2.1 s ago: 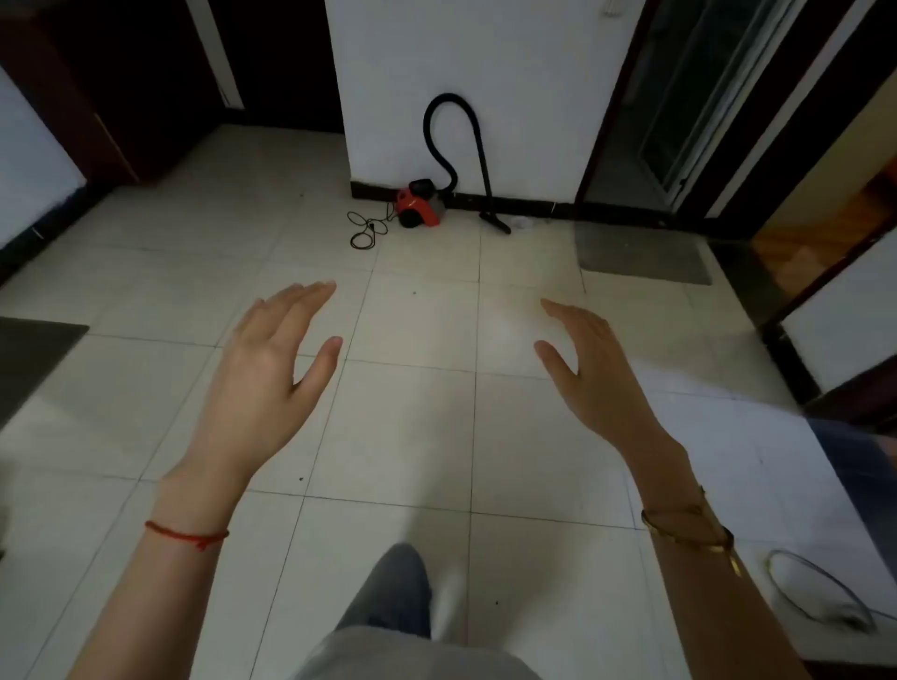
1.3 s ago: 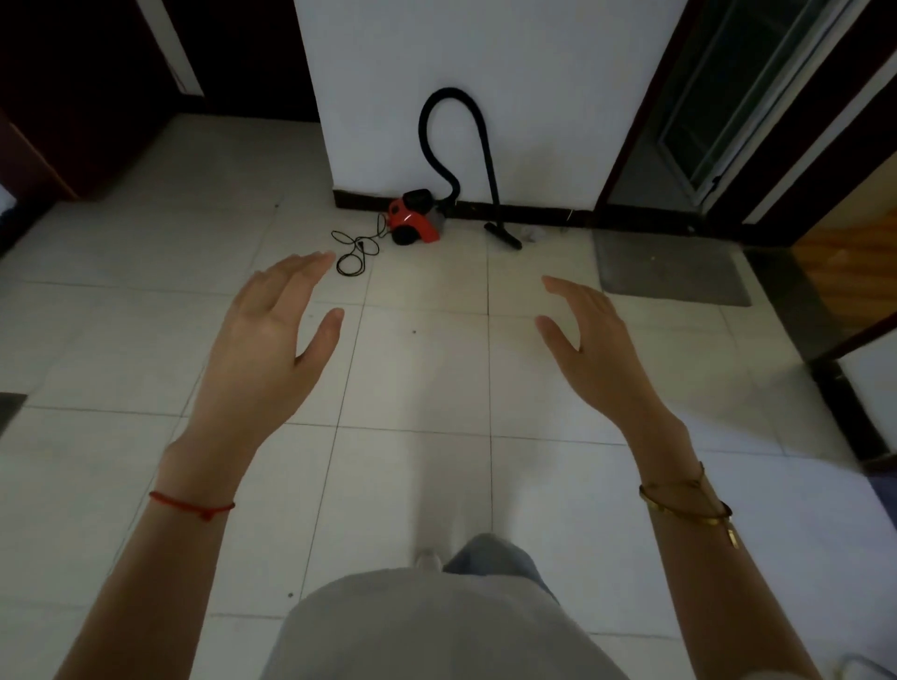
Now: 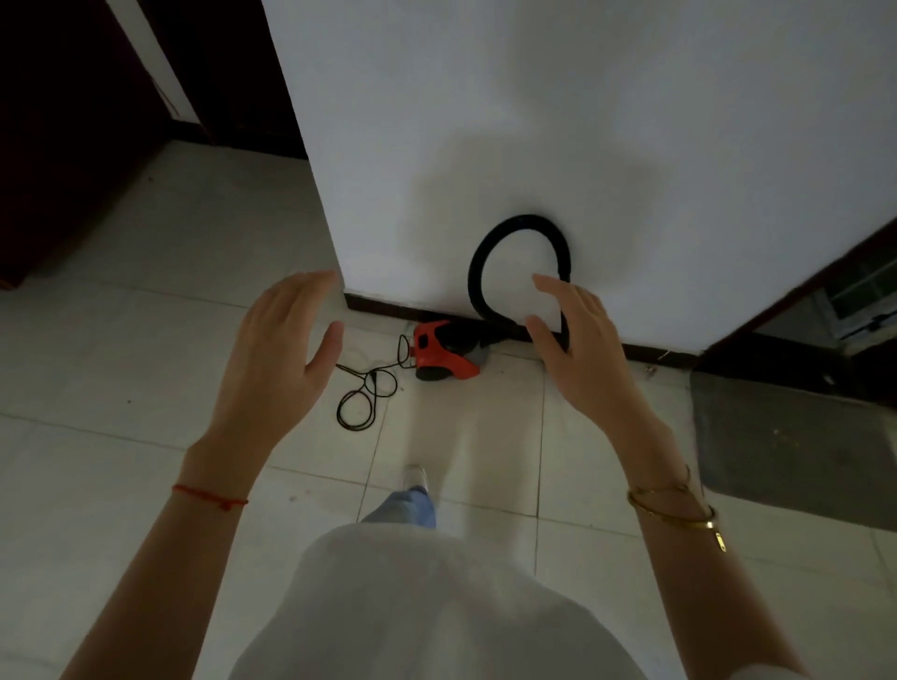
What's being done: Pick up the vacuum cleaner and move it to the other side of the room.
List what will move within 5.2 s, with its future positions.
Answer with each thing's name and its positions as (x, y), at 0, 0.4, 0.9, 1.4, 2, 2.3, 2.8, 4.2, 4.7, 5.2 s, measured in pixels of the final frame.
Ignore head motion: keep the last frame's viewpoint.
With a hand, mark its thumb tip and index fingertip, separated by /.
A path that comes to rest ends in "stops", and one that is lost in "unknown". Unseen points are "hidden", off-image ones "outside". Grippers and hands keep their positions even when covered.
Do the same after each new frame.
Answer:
black power cord with plug: (373, 380) (373, 380) (373, 380) (373, 380) (373, 380) (370, 374) (364, 380) (450, 313) stops
left hand: (334, 322)/(329, 277) (362, 198)/(363, 159) (376, 242)/(375, 218) (378, 344)/(373, 330) (376, 387)/(359, 373) (373, 391)/(360, 379) (370, 390)/(360, 381) (444, 322)/(452, 309) (454, 336)/(468, 317) (459, 329)/(461, 318)
right hand: (530, 317)/(537, 277) (523, 213)/(529, 187) (496, 225)/(496, 208) (444, 296)/(441, 282) (429, 339)/(426, 326) (429, 341)/(427, 330) (438, 342)/(436, 331) (464, 342)/(463, 332) (533, 316)/(548, 311) (544, 305)/(565, 298)

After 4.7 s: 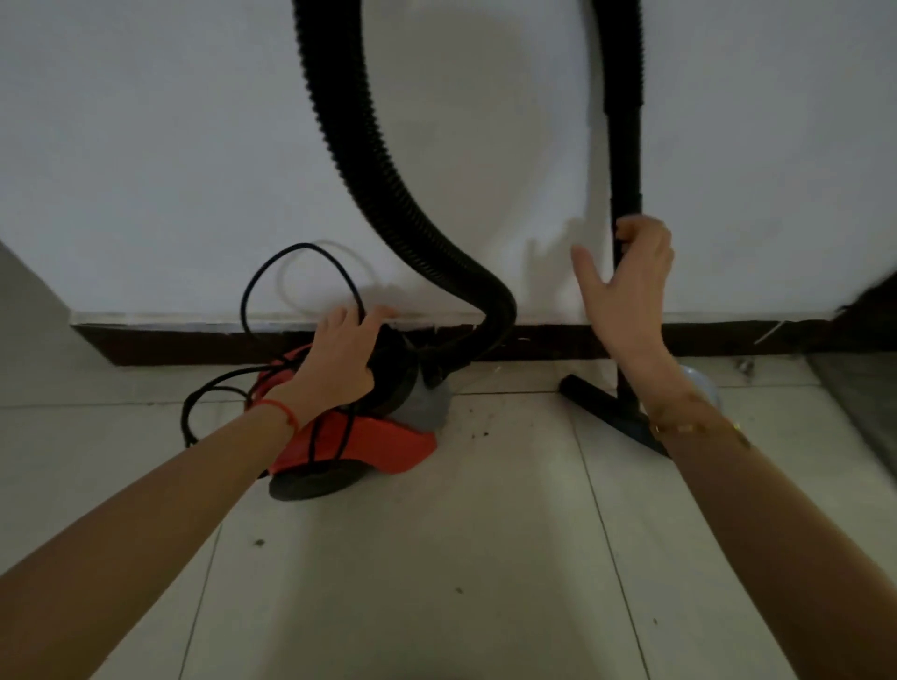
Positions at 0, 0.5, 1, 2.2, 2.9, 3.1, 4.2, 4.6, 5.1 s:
red and black vacuum cleaner: (357, 418) (357, 417) (349, 417) (353, 425) (330, 248) hidden hidden hidden hidden
black vacuum hose and wand: (625, 182) (619, 181) (479, 248) (538, 149) hidden hidden hidden hidden hidden
black power cord with plug: (364, 325) (354, 308) (345, 303) (311, 282) hidden hidden hidden hidden hidden
left hand: (356, 368)/(386, 310) (366, 346)/(367, 315) (370, 344)/(368, 326) (332, 366)/(341, 327) unknown
right hand: (578, 248)/(617, 227) (583, 233)/(630, 208) (444, 352)/(511, 242) (490, 239)/(540, 207) unknown

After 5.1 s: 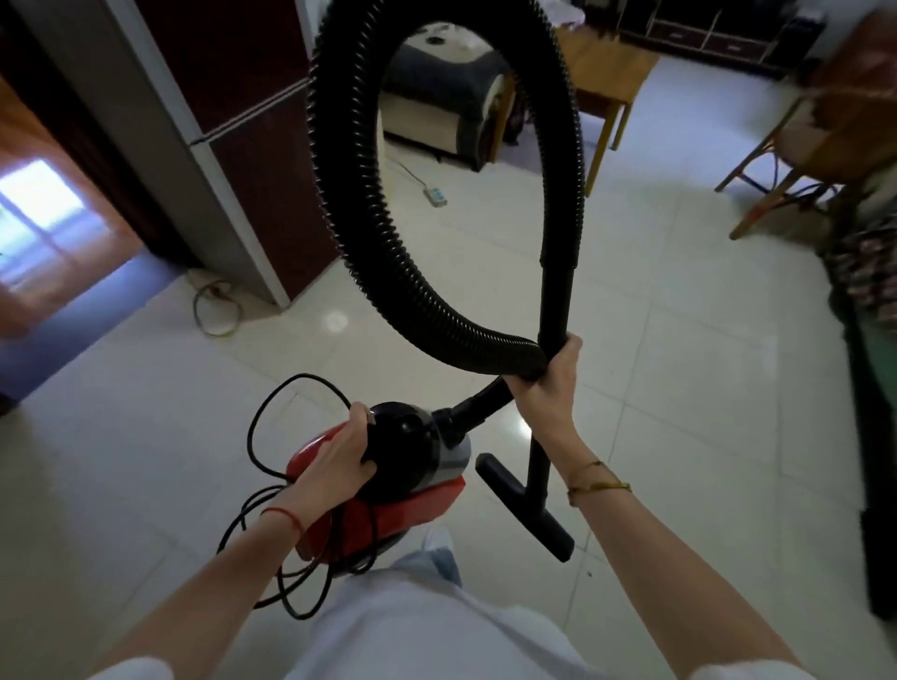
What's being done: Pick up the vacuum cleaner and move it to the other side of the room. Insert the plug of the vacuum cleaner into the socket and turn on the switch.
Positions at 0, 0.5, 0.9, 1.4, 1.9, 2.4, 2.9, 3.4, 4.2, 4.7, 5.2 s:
red and black vacuum cleaner: (378, 484) (444, 288) (472, 185) (470, 114) (480, 83) (488, 112) (482, 158) (481, 174) stops
black vacuum hose and wand: (555, 311) (591, 156) (586, 59) (560, 8) outside (538, 38) (525, 96) (521, 111) (513, 112) stops
black power cord with plug: (367, 416) (446, 226) (472, 128) (473, 67) (482, 44) (486, 81) (480, 134) (481, 149) stops
left hand: (362, 459)/(367, 432) (440, 255)/(446, 235) (469, 151)/(475, 132) (469, 84)/(473, 71) (480, 56)/(481, 45) (487, 90)/(487, 80) (481, 143)/(482, 133) (480, 160)/(481, 151) (480, 159)/(479, 150) (479, 150)/(477, 150) (479, 150)/(477, 151)
right hand: (508, 360)/(546, 344) (551, 192)/(582, 180) (557, 91)/(580, 79) (540, 36)/(557, 18) (535, 14)/(549, 7) (525, 52)/(537, 46) (514, 108)/(523, 105) (507, 122)/(522, 114) (501, 124)/(515, 113) (498, 124)/(513, 115) (497, 126)/(511, 108)

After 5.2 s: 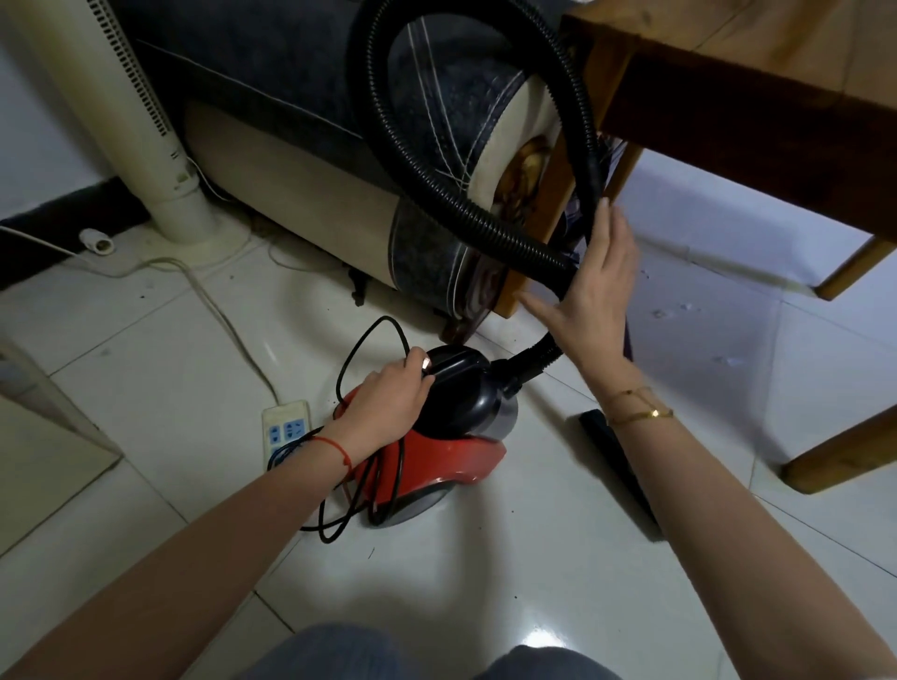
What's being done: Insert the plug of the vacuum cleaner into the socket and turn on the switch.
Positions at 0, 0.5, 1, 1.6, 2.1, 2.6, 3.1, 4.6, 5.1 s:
black vacuum hose and wand: (593, 208) (591, 256) stops
black power cord with plug: (425, 363) (328, 391) (256, 441) (304, 444) (172, 430) (182, 391) (221, 398) (201, 446) (199, 459)
white power strip with blue sockets: (286, 433) (286, 433) (286, 433) (286, 433) (286, 433) (286, 433) (293, 450) (234, 435) (227, 439)
left hand: (432, 372)/(426, 367) (350, 373)/(343, 377) (286, 427)/(283, 427) (338, 453)/(327, 464) (213, 418)/(227, 430) (196, 503)/(165, 501) (277, 473)/(269, 451) (245, 476)/(202, 463) (234, 476)/(195, 462)
right hand: (522, 285)/(601, 213) (347, 433)/(358, 419) (325, 408)/(308, 399) (328, 404)/(340, 400) (240, 426)/(262, 419) (232, 381)/(233, 380) (253, 384)/(259, 383) (216, 428)/(228, 422) (215, 436)/(221, 431)

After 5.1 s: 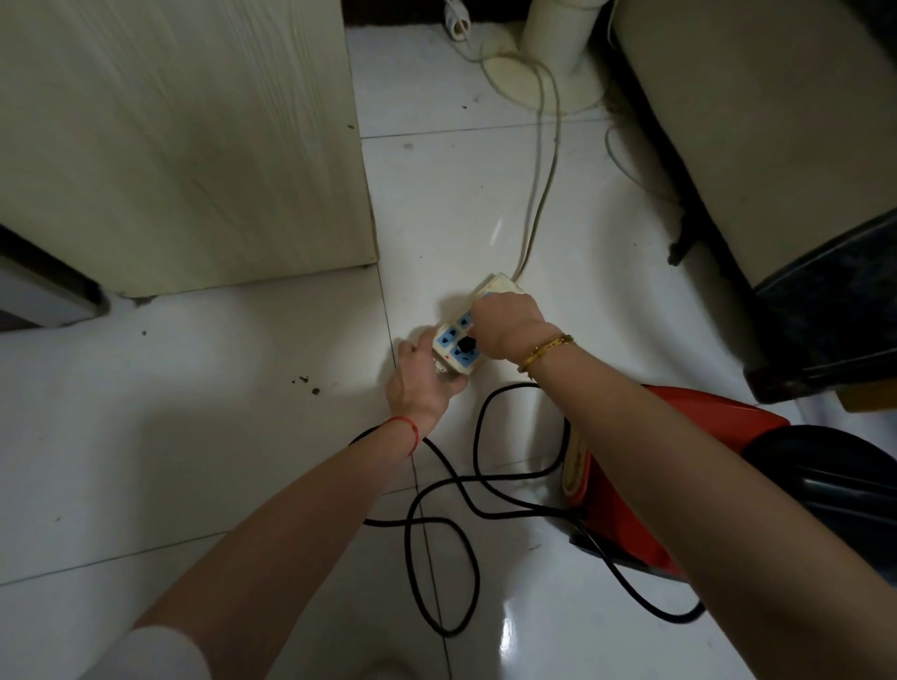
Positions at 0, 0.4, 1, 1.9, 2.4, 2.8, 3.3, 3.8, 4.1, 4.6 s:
red and black vacuum cleaner: (729, 477) (729, 477) (729, 477) (729, 477) (724, 526) (736, 541) (695, 535) stops
black power cord with plug: (467, 345) (461, 346) (456, 350) (477, 382) (477, 382) (477, 382) (477, 382) (451, 365) (440, 353) (439, 348)
left hand: (465, 373)/(439, 329) (465, 372)/(438, 328) (466, 370)/(440, 329) (733, 442)/(739, 414) outside (836, 515)/outside (764, 505)/(865, 481) (587, 558)/(557, 548) (528, 448)/(530, 460) (571, 473)/(590, 429)
right hand: (480, 324)/(483, 319) (472, 322)/(478, 317) (465, 331)/(470, 330) (783, 276)/(769, 308) outside outside outside outside outside outside

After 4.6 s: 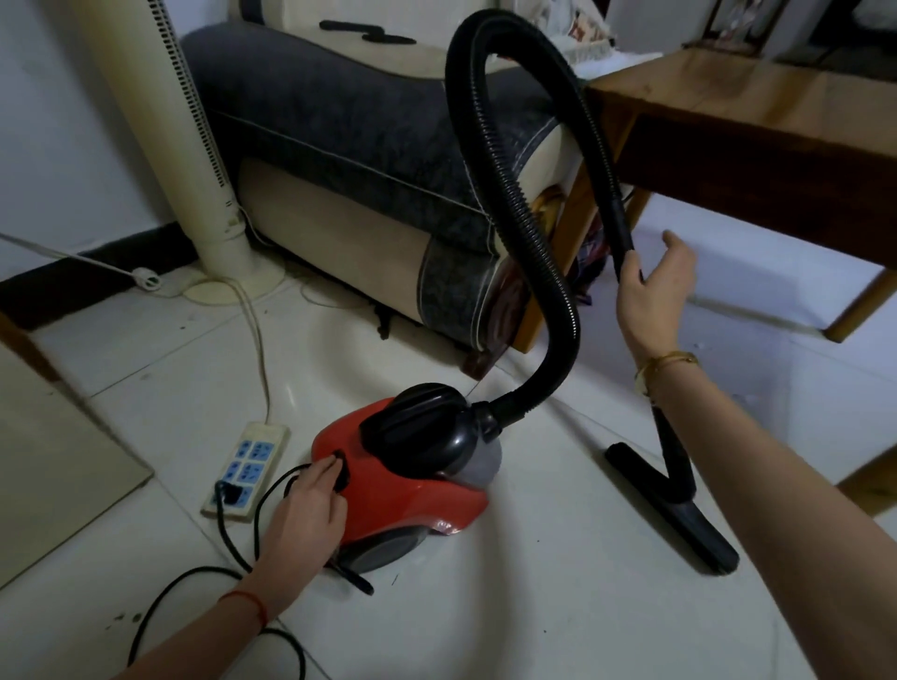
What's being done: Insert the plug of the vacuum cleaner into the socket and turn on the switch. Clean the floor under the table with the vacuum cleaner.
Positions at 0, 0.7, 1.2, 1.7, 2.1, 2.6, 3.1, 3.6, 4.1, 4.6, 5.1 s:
black vacuum hose and wand: (622, 250) (624, 258) (600, 264) (571, 249) (561, 247) (561, 243) (627, 142) (634, 181) (617, 298) (633, 440) (744, 453)
left hand: (334, 491)/(336, 458) (334, 496)/(335, 465) (329, 497)/(336, 457) (319, 504)/(339, 459) (316, 494)/(342, 461) (292, 150)/(365, 190) outside outside/(629, 15) (714, 181)/(582, 197) (611, 419)/(572, 376) (873, 443)/(759, 415)
right hand: (637, 250)/(667, 232) (608, 274)/(636, 260) (597, 287)/(614, 271) (553, 264)/(572, 231) (544, 266)/(562, 234) (559, 252)/(556, 234) (625, 122)/(593, 163) (647, 199)/(623, 238) (623, 263)/(607, 311) (642, 475)/(605, 424) (745, 473)/(723, 447)

